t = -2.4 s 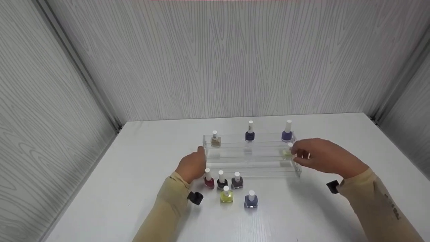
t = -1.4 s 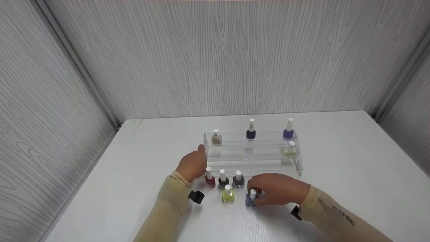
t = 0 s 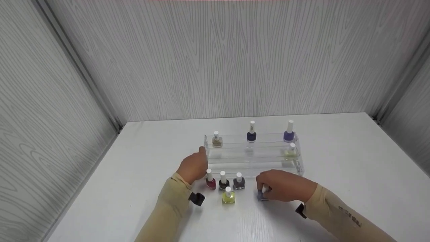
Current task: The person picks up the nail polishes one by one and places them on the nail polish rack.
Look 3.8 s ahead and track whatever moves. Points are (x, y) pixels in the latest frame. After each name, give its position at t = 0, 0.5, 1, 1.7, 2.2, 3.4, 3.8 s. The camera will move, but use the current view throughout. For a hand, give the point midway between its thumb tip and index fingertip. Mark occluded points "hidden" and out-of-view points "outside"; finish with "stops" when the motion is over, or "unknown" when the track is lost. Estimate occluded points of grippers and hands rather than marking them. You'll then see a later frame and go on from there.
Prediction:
light blue nail polish bottle: (262, 194) (262, 193) (262, 194) (262, 194) (262, 194) (258, 151) (258, 149)
right hand: (261, 190) (260, 191) (259, 191) (261, 190) (261, 190) (256, 150) (255, 146)

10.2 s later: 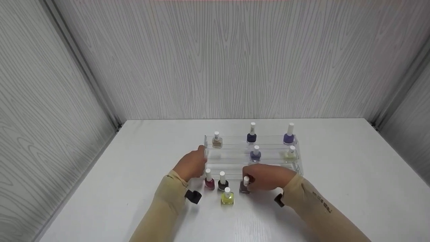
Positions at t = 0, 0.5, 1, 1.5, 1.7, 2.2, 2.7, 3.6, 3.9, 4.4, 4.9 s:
gray nail polish bottle: (245, 186) (243, 186) (243, 186) (243, 185) (243, 185) (243, 185) (243, 185) (234, 172) (228, 161) (226, 151) (219, 153)
right hand: (247, 182) (245, 182) (244, 182) (244, 182) (244, 182) (244, 182) (245, 182) (233, 172) (228, 160) (225, 149) (218, 150)

